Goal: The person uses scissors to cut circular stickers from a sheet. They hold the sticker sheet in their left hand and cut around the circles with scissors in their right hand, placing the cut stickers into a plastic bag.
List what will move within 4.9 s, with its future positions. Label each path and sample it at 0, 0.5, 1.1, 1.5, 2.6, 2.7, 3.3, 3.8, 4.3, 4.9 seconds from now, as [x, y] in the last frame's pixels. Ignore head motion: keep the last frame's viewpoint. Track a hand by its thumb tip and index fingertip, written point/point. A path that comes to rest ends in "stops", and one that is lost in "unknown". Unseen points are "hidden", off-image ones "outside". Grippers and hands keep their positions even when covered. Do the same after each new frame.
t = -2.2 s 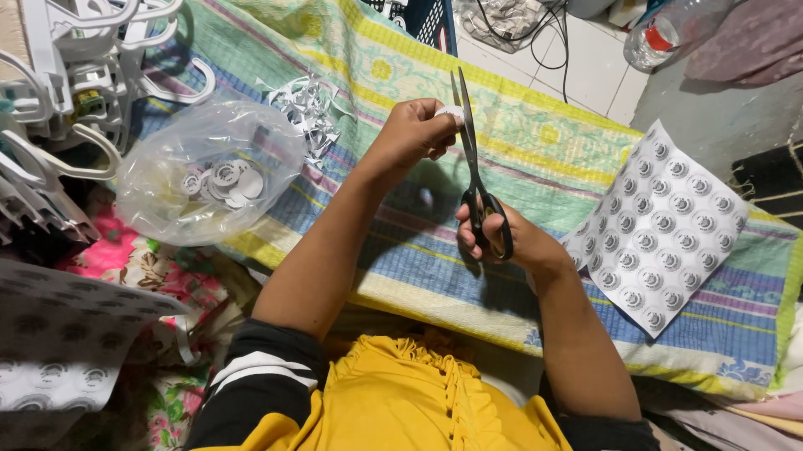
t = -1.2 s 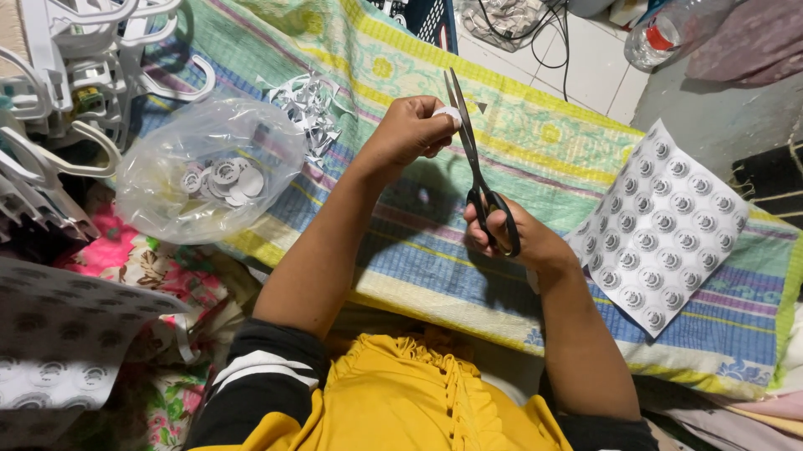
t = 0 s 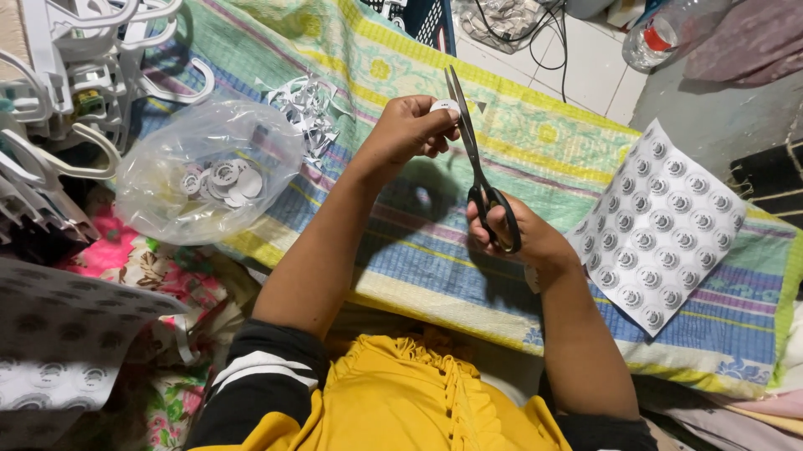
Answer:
black-handled scissors: [479, 175] [476, 177] [478, 171] [486, 169] [475, 174] [479, 175] [470, 181] [469, 178] [481, 168] [500, 161]
square-cut printed sticker: hidden hidden hidden hidden [339, 219] [339, 219] [339, 219] [339, 219] [402, 162] [496, 77]
white paper offcut: hidden hidden hidden [448, 129] [448, 129] [448, 129] [359, 42] [290, 118] hidden hidden
left hand: [456, 118]/[448, 124] [455, 127]/[450, 128] [448, 116]/[442, 119] [439, 80]/[441, 79] [328, 156]/[321, 158] [403, 151]/[399, 143] [362, 70]/[368, 83] [304, 138]/[305, 149] [359, 207]/[343, 204] [503, 85]/[498, 87]
right hand: [497, 207]/[469, 217] [501, 209]/[465, 220] [493, 197]/[468, 210] [492, 189]/[468, 201] [474, 188]/[458, 201] [476, 187]/[458, 200] [467, 198]/[454, 212] [465, 194]/[452, 206] [479, 186]/[464, 196] [513, 207]/[467, 188]

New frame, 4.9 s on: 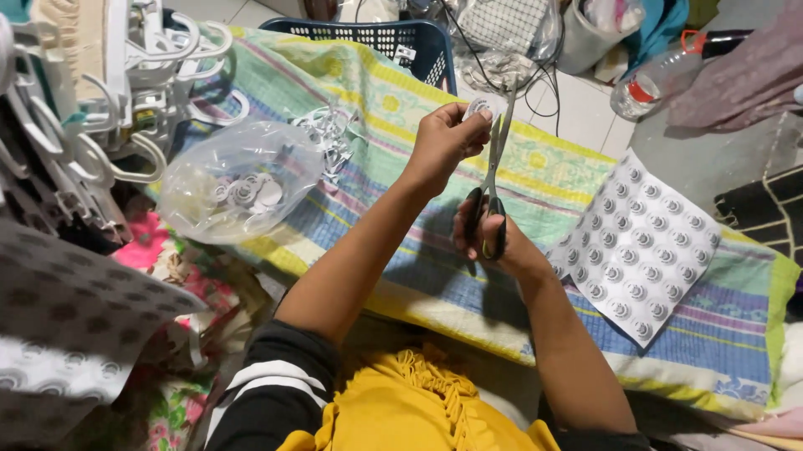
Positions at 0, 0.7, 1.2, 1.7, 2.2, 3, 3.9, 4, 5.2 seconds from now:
square-cut printed sticker: [484, 110] [473, 116] [467, 116] [463, 116] [461, 115] [456, 115] [450, 113] stops
left hand: [490, 117]/[487, 119] [477, 124]/[476, 133] [471, 122]/[471, 132] [468, 122]/[467, 130] [467, 122]/[465, 129] [464, 122]/[459, 127] [463, 120]/[457, 124] [462, 120]/[456, 124] [455, 120]/[451, 123]
right hand: [501, 220]/[462, 207] [497, 207]/[459, 208] [492, 208]/[461, 207] [491, 204]/[462, 207] stops

